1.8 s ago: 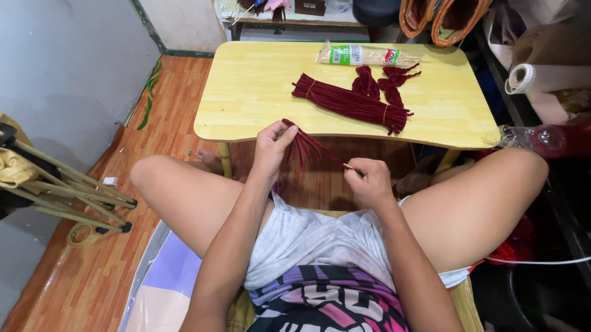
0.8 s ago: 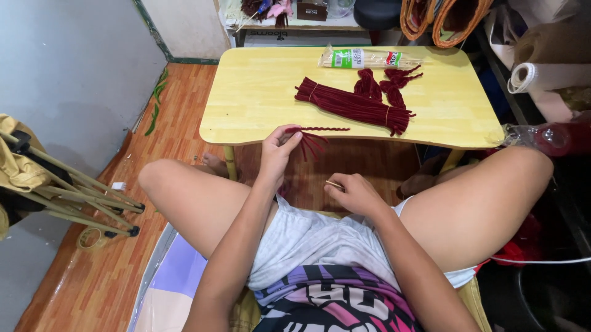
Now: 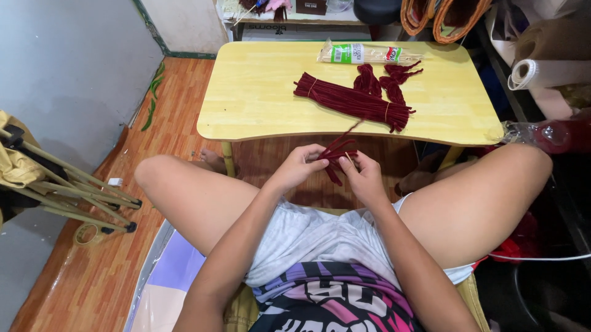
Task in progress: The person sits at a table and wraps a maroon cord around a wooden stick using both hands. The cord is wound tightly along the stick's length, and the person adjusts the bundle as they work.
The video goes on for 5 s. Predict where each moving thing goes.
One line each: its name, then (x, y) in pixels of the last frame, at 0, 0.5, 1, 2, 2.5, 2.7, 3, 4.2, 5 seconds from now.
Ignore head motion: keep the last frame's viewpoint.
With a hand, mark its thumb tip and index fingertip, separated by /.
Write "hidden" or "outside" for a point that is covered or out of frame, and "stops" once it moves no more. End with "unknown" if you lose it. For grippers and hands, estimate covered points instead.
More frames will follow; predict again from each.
small maroon pipe-cleaner bunch: (333, 157) (318, 147) (330, 152) (324, 143) (301, 135) (299, 134) (300, 135) (303, 135) (262, 120)
thin wooden stick: (353, 163) (361, 167) (346, 172) (344, 174) (342, 174) (339, 173) (338, 174) (340, 172) hidden
left hand: (331, 161)/(335, 151) (325, 153)/(324, 148) (334, 155)/(334, 157) (328, 146)/(328, 151) (303, 138)/(309, 143) (302, 137)/(308, 141) (302, 138)/(307, 141) (304, 138)/(309, 141) (262, 121)/(273, 123)
right hand: (339, 156)/(334, 156) (348, 156)/(344, 160) (331, 167)/(331, 170) (332, 169)/(331, 174) (327, 172)/(329, 179) (328, 173)/(331, 183) (327, 173)/(331, 186) (331, 173)/(332, 175) (322, 180)/(328, 190)

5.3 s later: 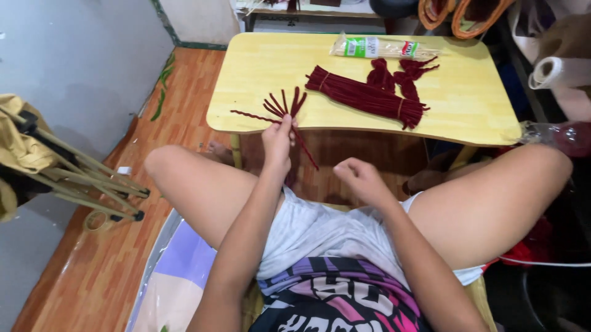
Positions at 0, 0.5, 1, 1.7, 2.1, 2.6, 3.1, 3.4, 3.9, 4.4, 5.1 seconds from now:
small maroon pipe-cleaner bunch: (286, 114) (305, 120) (305, 118) (328, 133) (348, 146) (348, 150) (360, 149) (371, 146) (346, 150) (343, 157) (349, 151)
thin wooden stick: hidden (339, 179) (357, 176) (383, 172) (373, 177) (365, 181) (369, 177) (377, 175) (358, 184) (368, 179) (380, 172)
left hand: (289, 114)/(294, 123) (305, 121)/(311, 126) (307, 120)/(309, 127) (331, 137)/(328, 144) (348, 152)/(345, 158) (346, 147)/(345, 149) (353, 153)/(353, 151) (358, 159)/(364, 154) (333, 138)/(364, 154) (346, 150)/(352, 149) (351, 180)/(359, 170)
right hand: (338, 167)/(336, 169) (326, 178)/(327, 186) (338, 171)/(341, 182) (377, 144)/(372, 156) (352, 151)/(352, 149) (339, 159)/(343, 161) (355, 154)/(366, 162) (369, 146)/(374, 159) (340, 159)/(344, 170) (343, 163)/(346, 169) (358, 155)/(360, 153)

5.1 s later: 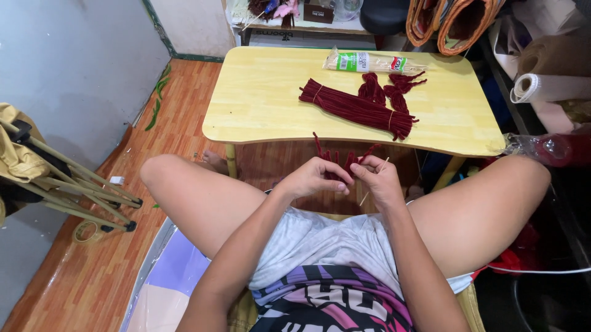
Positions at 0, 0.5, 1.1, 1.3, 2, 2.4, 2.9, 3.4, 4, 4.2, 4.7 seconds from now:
small maroon pipe-cleaner bunch: (344, 161) (333, 151) (333, 158) (335, 159) (340, 170) (339, 171) (339, 174) (341, 162) (326, 158) stops
thin wooden stick: (374, 182) (376, 183) (374, 185) (374, 186) (366, 187) (366, 186) (354, 194) (368, 183) (361, 186) (361, 186) (367, 187)
left hand: (346, 189)/(353, 179) (335, 149)/(352, 148) (344, 173)/(353, 160) (342, 174)/(351, 163) (340, 201)/(356, 195) (336, 208)/(354, 202) (338, 201)/(347, 205) (335, 167)/(348, 150) (340, 158)/(341, 154) stops
right hand: (352, 165)/(354, 163) (366, 155)/(360, 157) (332, 182)/(338, 194) (359, 163)/(355, 170) (340, 171)/(343, 171) (338, 174)/(341, 170) (334, 179)/(331, 180) (353, 162)/(351, 157) (342, 164)/(342, 160) stops

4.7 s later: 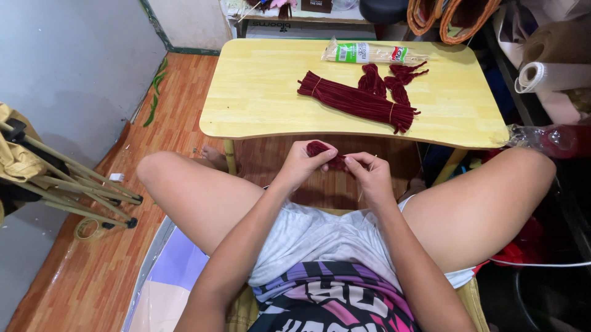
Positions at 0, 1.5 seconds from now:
small maroon pipe-cleaner bunch: (326, 155) (331, 170)
left hand: (336, 152)/(336, 150) (329, 147)/(325, 162)
right hand: (345, 158)/(343, 155) (340, 168)/(338, 172)

